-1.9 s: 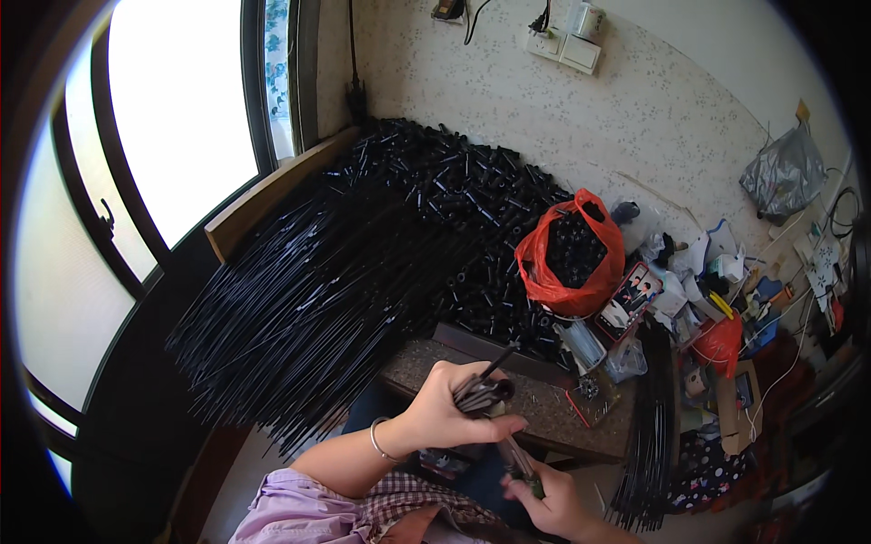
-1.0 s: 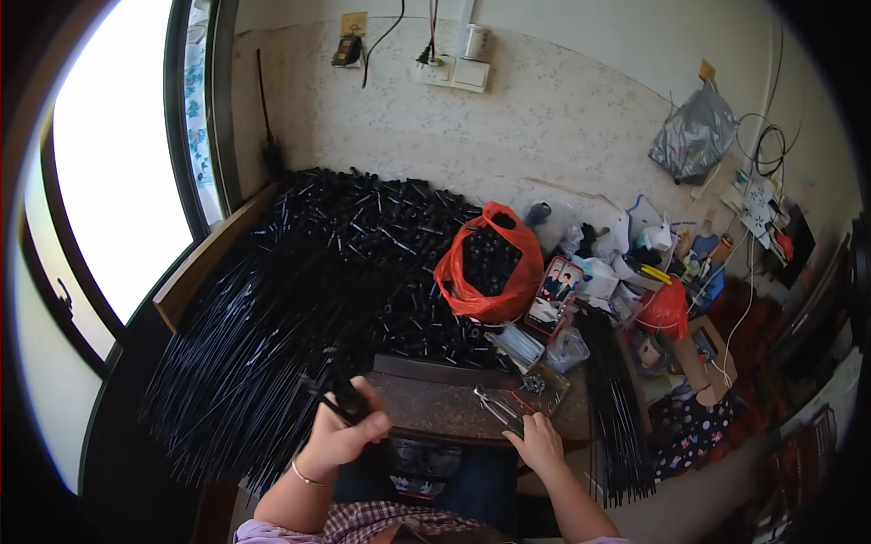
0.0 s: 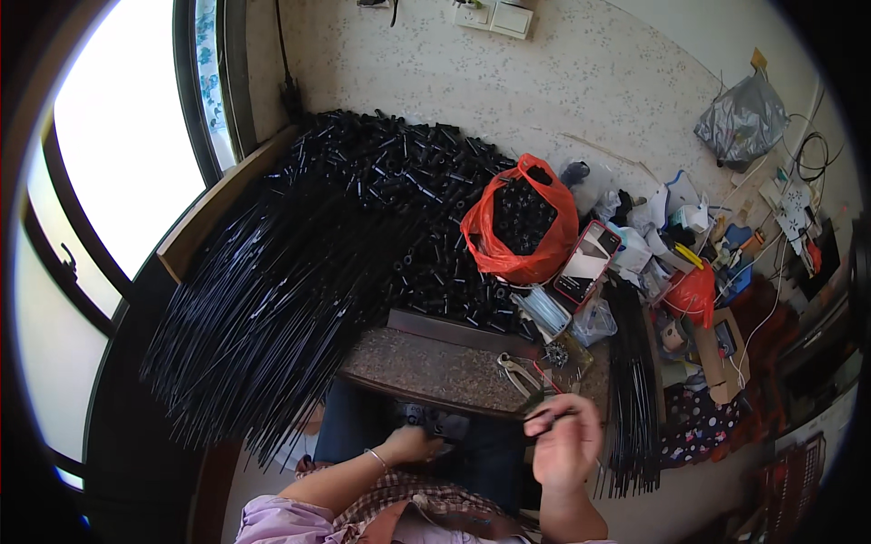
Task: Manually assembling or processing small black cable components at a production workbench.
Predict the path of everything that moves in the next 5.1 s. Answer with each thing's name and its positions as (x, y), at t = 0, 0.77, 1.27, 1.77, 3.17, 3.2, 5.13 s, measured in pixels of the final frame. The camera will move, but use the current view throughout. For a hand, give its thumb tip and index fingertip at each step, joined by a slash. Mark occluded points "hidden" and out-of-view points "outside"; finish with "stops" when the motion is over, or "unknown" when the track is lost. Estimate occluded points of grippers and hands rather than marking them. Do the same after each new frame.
bundle of black umbrella ribs: (497, 428) (525, 373) (545, 382) (485, 419) (497, 401) (497, 402) (480, 427)
round black plastic cap: hidden hidden hidden (494, 386) (511, 385) (511, 385) (484, 408)
thin metal tie wire: hidden (574, 320) (585, 330) (526, 395) hidden hidden (508, 413)
left hand: (454, 461)/(433, 460) (538, 271)/(541, 264) (543, 245)/(541, 241) (485, 386)/(496, 378) (501, 408)/(500, 395) (502, 412)/(499, 398) (497, 440)/(505, 412)
right hand: (583, 433)/(565, 421) (583, 355)/(575, 339) (596, 366)/(591, 353) (525, 426)/(519, 413) (523, 412)/(530, 385) (521, 413)/(529, 386) (489, 437)/(510, 400)

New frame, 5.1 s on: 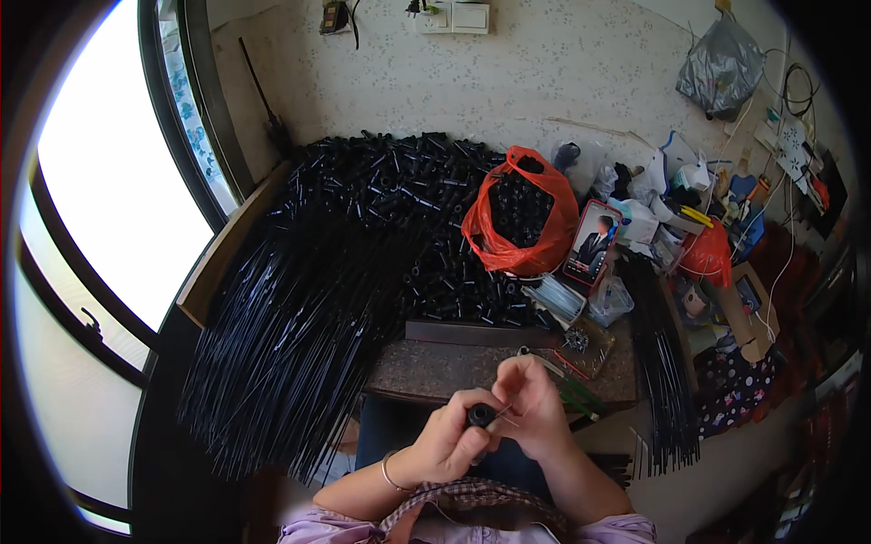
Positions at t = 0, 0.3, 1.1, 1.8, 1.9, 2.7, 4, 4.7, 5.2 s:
green-handled metal pincers: (559, 379) (559, 379) (543, 389) (487, 445) (489, 449) (510, 404) (514, 406) (580, 328) (599, 357)
bundle of black umbrella ribs: (479, 434) (467, 427) (468, 425) (406, 420) (410, 421) (416, 397) (468, 387) (475, 386) (507, 407)
round black plastic cap: (480, 415) (469, 409) (469, 412) hidden hidden (410, 385) (460, 377) (471, 378) (505, 398)
thin metal tie wire: (506, 416) (489, 428) hidden hidden hidden hidden hidden hidden hidden
left hand: (495, 446)/(505, 415) (455, 425)/(499, 426) (505, 432)/(511, 430) (412, 384)/(450, 357) (411, 387)/(448, 356) (483, 435)/(459, 367) (521, 396)/(502, 358) (529, 401)/(516, 370) (565, 424)/(547, 367)
right hand: (490, 442)/(509, 402) (489, 444)/(521, 392) (567, 444)/(563, 421) (552, 477)/(538, 488) (554, 474)/(532, 500) (518, 470)/(522, 446) (515, 456)/(516, 456) (594, 356)/(600, 340) (545, 419)/(558, 392)

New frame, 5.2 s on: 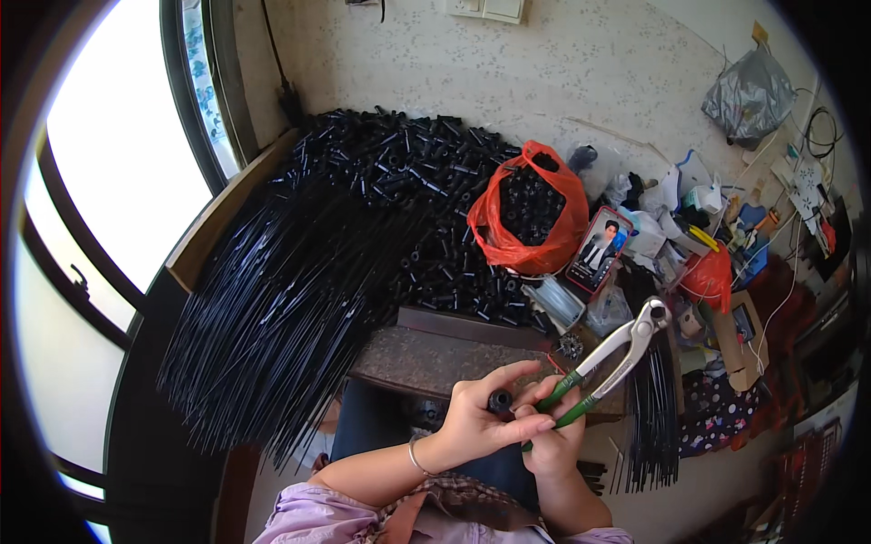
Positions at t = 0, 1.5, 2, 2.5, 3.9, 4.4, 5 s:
green-handled metal pincers: (602, 370) (511, 444) (501, 429) (520, 369) (525, 379) (525, 379) (513, 369)
bundle of black umbrella ribs: (501, 411) (447, 397) (428, 391) (423, 381) hidden hidden hidden
round black plastic cap: (499, 401) (444, 387) (424, 380) (422, 372) hidden hidden hidden
bundle of black umbrella ribs: hidden hidden hidden hidden (265, 303) (264, 291) (185, 279)
left hand: (559, 436)/(547, 374) (504, 414)/(494, 381) (491, 406)/(476, 380) (471, 385)/(474, 351) (291, 339)/(286, 331) (277, 324)/(273, 320) (208, 314)/(189, 312)
right hand: (540, 428)/(555, 401) (527, 496)/(500, 471) (499, 490)/(498, 457) (531, 420)/(540, 395) (680, 415)/(693, 413) (671, 398)/(686, 397) (522, 409)/(523, 390)

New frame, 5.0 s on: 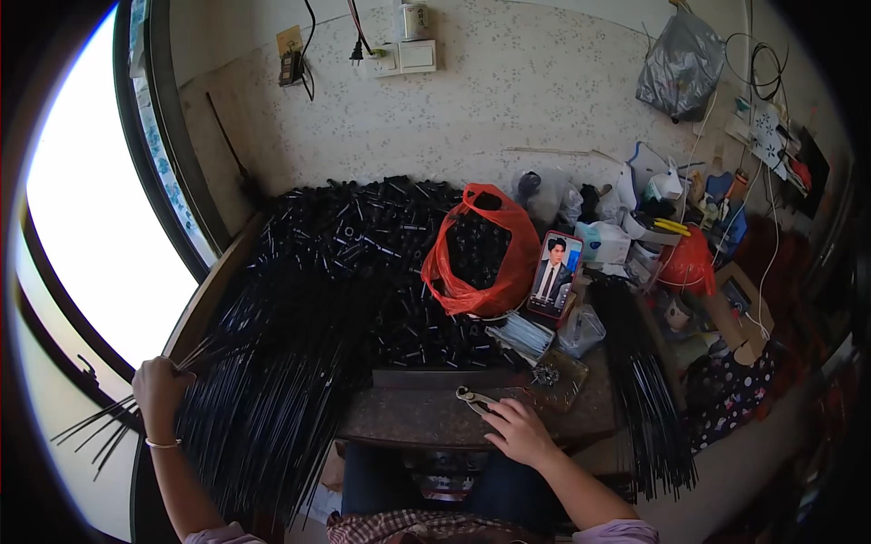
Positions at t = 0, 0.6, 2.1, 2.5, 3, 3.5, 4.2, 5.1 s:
green-handled metal pincers: (490, 411) (490, 409) (527, 414) stops
bundle of black umbrella ribs: (177, 370) (286, 221) (526, 300) (442, 316) (357, 316) (275, 304) (414, 359) (438, 365)
left hand: (200, 397)/(184, 396) (313, 271)/(303, 275) (379, 353)/(390, 358) (467, 360)/(480, 355) (361, 317)/(376, 300) (279, 306)/(284, 299) (422, 386)/(444, 392) (409, 401)/(412, 390)
right hand: (499, 448)/(497, 430) (511, 443)/(503, 429) (520, 387)/(513, 382) (460, 420)/(469, 400) (451, 482)/(447, 474) (573, 385)/(556, 388) (452, 454)/(444, 452) (459, 439)/(450, 437)

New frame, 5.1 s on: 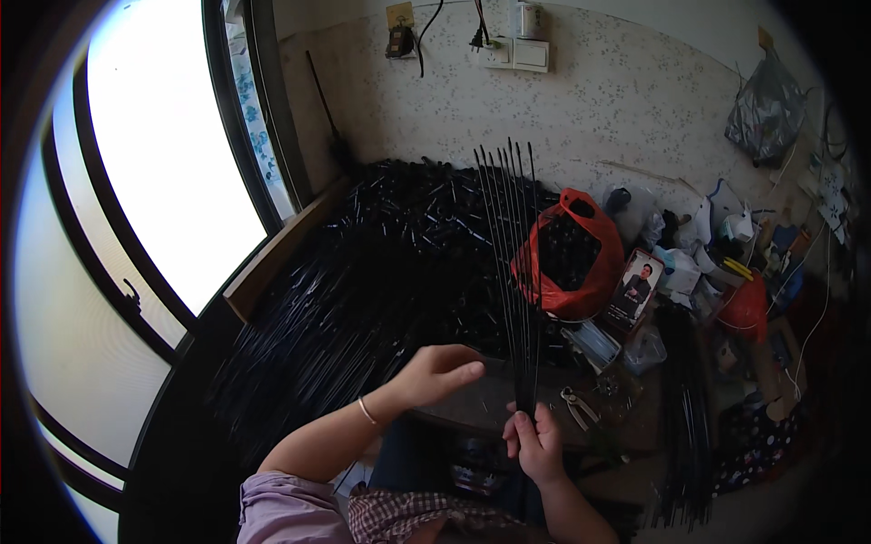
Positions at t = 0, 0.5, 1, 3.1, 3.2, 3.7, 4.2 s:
bundle of black umbrella ribs: (524, 351) (557, 458) (511, 412) (507, 379) (504, 371) (503, 382) (498, 382)
thin metal tie wire: hidden hidden hidden hidden (579, 335) (554, 402) (555, 409)
left hand: (490, 382)/(489, 372) (529, 487)/(545, 479) (517, 447)/(518, 410) (535, 440)/(550, 428) (536, 426)/(547, 415) (544, 430)/(552, 414) (547, 435)/(555, 420)
right hand: (530, 428)/(520, 424) (566, 407)/(525, 425) (622, 387)/(539, 434) (593, 363)/(595, 362) (588, 359)/(588, 355) (576, 434)/(568, 416) (579, 440)/(571, 425)

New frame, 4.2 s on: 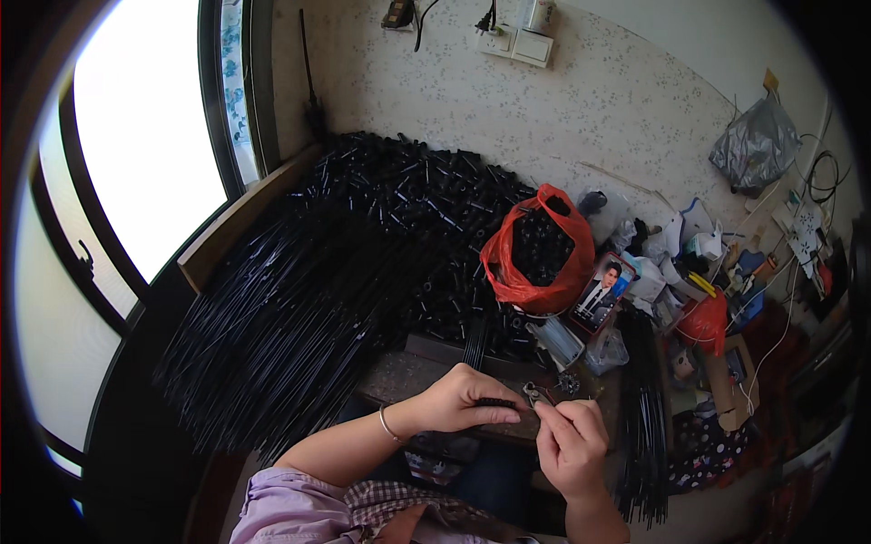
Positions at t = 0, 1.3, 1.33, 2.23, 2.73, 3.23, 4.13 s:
bundle of black umbrella ribs: (475, 374) (469, 408) (472, 412) (452, 426) stops
thin metal tie wire: (532, 405) hidden hidden (490, 360) (486, 362) (483, 362) (479, 353)
left hand: (523, 431)/(531, 417) (473, 449)/(487, 407) (472, 450)/(492, 405) (439, 466)/(469, 436) (438, 466)/(470, 435) (438, 473)/(472, 434) (435, 474)/(473, 434)
right hand: (553, 437)/(548, 422) (511, 467)/(503, 454) (498, 498)/(487, 486) (511, 377)/(505, 372) (503, 380)/(499, 376) (506, 377)/(506, 370) (493, 366)/(493, 363)

